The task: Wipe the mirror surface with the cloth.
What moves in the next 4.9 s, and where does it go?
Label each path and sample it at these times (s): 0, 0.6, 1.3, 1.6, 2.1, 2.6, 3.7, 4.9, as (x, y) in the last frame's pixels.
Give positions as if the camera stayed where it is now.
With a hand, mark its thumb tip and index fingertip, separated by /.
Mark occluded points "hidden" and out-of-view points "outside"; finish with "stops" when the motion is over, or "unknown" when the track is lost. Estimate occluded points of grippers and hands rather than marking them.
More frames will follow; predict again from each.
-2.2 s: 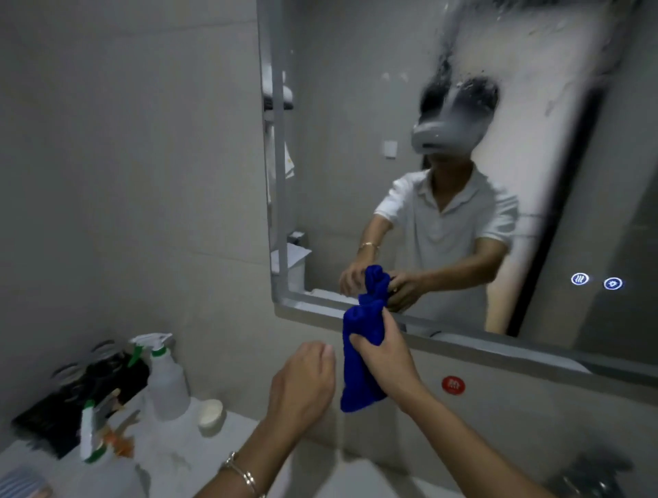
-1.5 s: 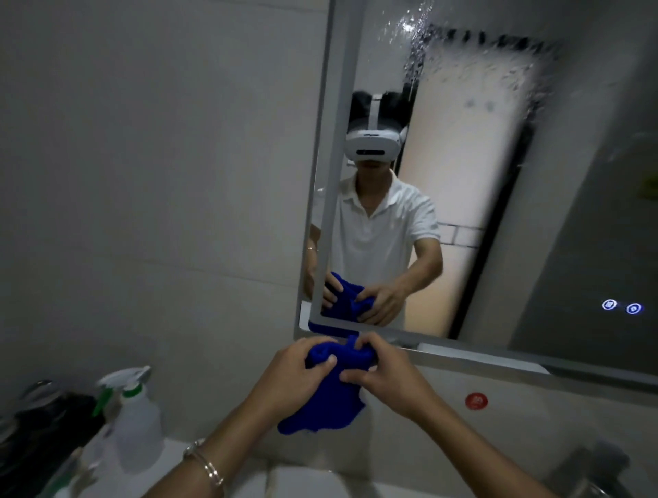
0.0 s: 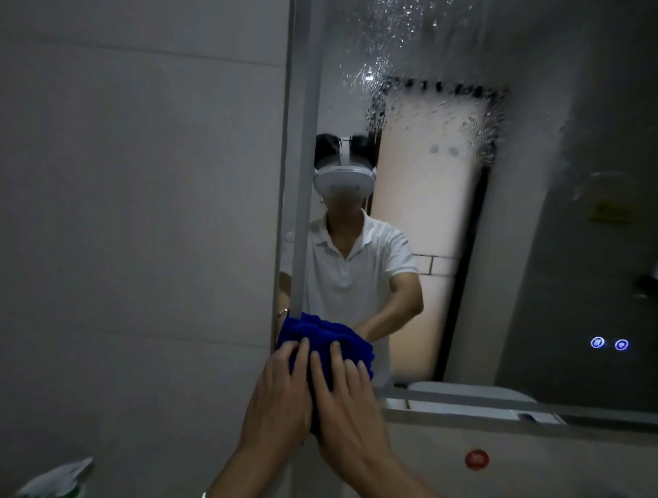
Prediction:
blue cleaning cloth: (323, 359) (319, 367) (342, 189) (376, 67) (387, 34) (380, 64) (334, 196) (549, 104)
left hand: (309, 389)/(303, 341) (307, 393)/(312, 353) (332, 204)/(332, 149) (368, 67)/outside (378, 35)/outside (370, 63)/(365, 0) (325, 204)/(320, 147) (550, 106)/(550, 43)
right hand: (310, 449)/(325, 348) (309, 406)/(320, 352) (342, 207)/(343, 158) (382, 75)/(372, 22) (398, 33)/outside (388, 64)/(377, 24) (342, 201)/(332, 159) (555, 109)/(551, 65)

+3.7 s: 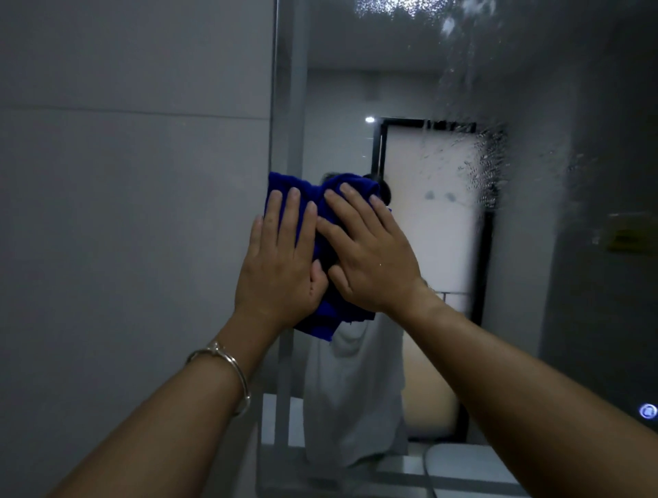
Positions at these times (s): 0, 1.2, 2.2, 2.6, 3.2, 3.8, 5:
blue cleaning cloth: (323, 249) (551, 144) (327, 178) (329, 186) (561, 193) outside (545, 155)
left hand: (313, 258)/(305, 199) (552, 146)/(543, 84) (321, 181)/(299, 136) (329, 191)/(304, 140) (576, 200)/(547, 146) outside (567, 158)/(529, 109)
right hand: (331, 254)/(319, 210) (558, 149)/(546, 105) (321, 180)/(328, 133) (332, 183)/(329, 137) (571, 192)/(558, 154) outside (550, 152)/(548, 107)

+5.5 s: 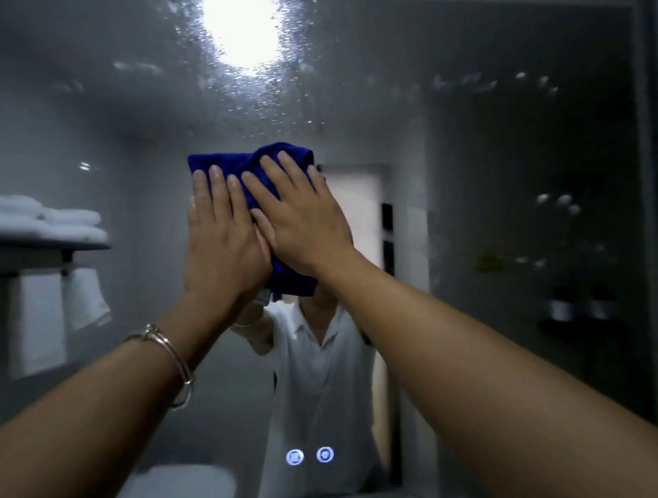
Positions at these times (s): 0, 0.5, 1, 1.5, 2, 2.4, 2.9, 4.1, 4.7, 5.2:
blue cleaning cloth: (253, 211) (503, 204) (605, 232) (573, 296) (480, 286) (419, 243) (505, 292) (607, 301) (606, 301) (603, 212)
left hand: (254, 215)/(223, 176) (520, 204)/(481, 163) (606, 237)/(594, 189) (576, 311)/(554, 265) (477, 297)/(465, 246) (423, 254)/(402, 211) (520, 303)/(491, 253) (617, 313)/(596, 263) (612, 306)/(587, 263) (612, 218)/(582, 177)
right hand: (256, 210)/(250, 169) (504, 197)/(495, 158) (609, 225)/(604, 189) (573, 297)/(575, 258) (478, 287)/(478, 248) (426, 244)/(420, 206) (509, 297)/(497, 260) (607, 303)/(607, 265) (615, 296)/(594, 265) (615, 202)/(594, 182)

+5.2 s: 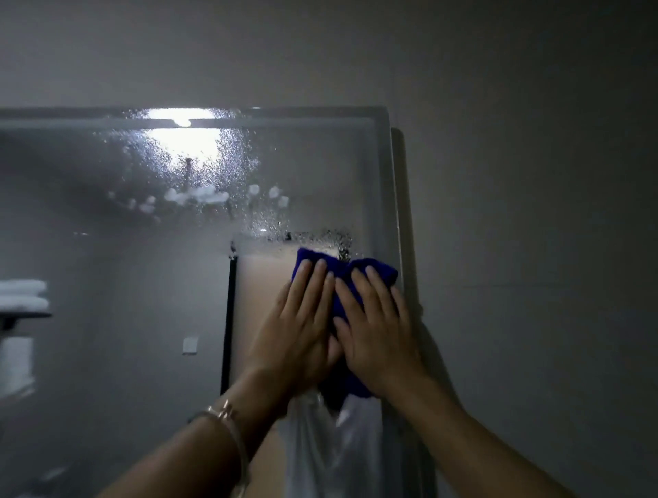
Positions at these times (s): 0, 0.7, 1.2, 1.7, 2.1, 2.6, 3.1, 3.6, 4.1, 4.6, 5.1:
blue cleaning cloth: (338, 316) (345, 156) (340, 163) (283, 268) (268, 187) (266, 152) (242, 226) (225, 273) (203, 170) (143, 164) (104, 268)
left hand: (337, 325)/(324, 280) (339, 148)/(328, 107) (330, 161)/(320, 120) (272, 279)/(265, 243) (257, 182)/(250, 138) (252, 145)/(242, 105) (232, 225)/(220, 181) (212, 285)/(205, 233) (191, 163)/(180, 122) (120, 159)/(111, 120) (85, 269)/(82, 221)
right hand: (338, 308)/(343, 283) (339, 140)/(340, 112) (336, 148)/(337, 120) (279, 261)/(287, 227) (264, 169)/(266, 138) (259, 132)/(263, 102) (241, 209)/(241, 174) (228, 265)/(231, 226) (197, 154)/(199, 123) (131, 146)/(135, 118) (106, 252)/(112, 214)

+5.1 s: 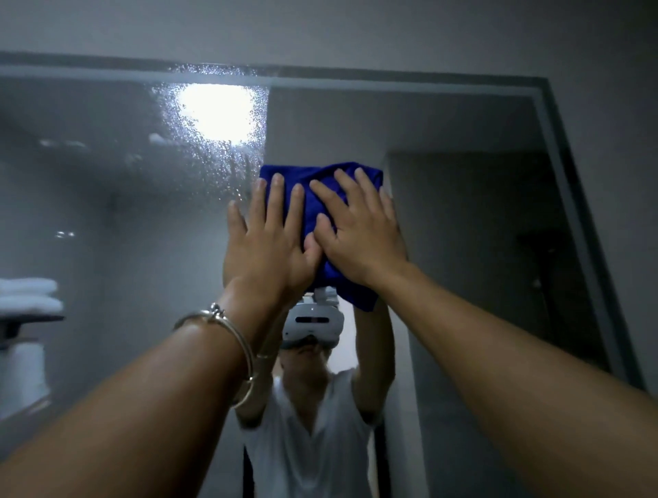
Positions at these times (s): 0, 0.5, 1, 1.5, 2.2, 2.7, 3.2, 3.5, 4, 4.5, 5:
blue cleaning cloth: (316, 228) (319, 245) (318, 246) (234, 254) (240, 192) (261, 121) (189, 112) (170, 117) (131, 186) (118, 247) (88, 215)
left hand: (312, 226)/(295, 177) (309, 239)/(289, 188) (310, 241)/(289, 191) (232, 252)/(209, 193) (232, 189)/(213, 126) (246, 104)/(231, 58) (168, 97)/(154, 51) (147, 105)/(133, 61) (114, 185)/(96, 134) (104, 249)/(79, 195) (67, 211)/(46, 154)
right hand: (319, 211)/(316, 172) (321, 229)/(313, 188) (322, 229)/(314, 192) (238, 239)/(242, 203) (234, 176)/(240, 144) (252, 88)/(251, 62) (175, 82)/(177, 56) (157, 89)/(158, 62) (127, 167)/(127, 134) (110, 234)/(115, 192) (76, 202)/(92, 162)

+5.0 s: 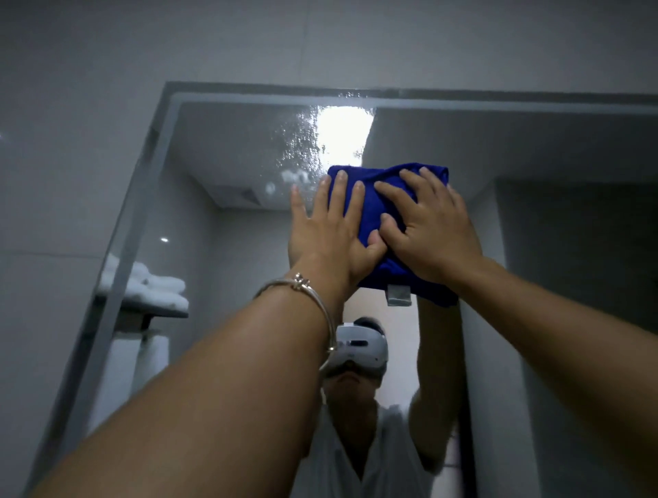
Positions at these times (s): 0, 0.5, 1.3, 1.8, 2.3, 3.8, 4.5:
blue cleaning cloth: (382, 228) (351, 148) (222, 140) (190, 168) (164, 249) (224, 148) (418, 179)
left hand: (377, 223)/(358, 172) (341, 138)/(329, 96) (207, 130)/(197, 94) (168, 164)/(159, 125) (142, 248)/(135, 203) (214, 130)/(201, 95) (410, 169)/(398, 127)
right hand: (385, 215)/(381, 180) (346, 131)/(350, 105) (215, 118)/(215, 94) (180, 150)/(182, 124) (163, 242)/(177, 220) (227, 119)/(226, 94) (425, 158)/(426, 131)

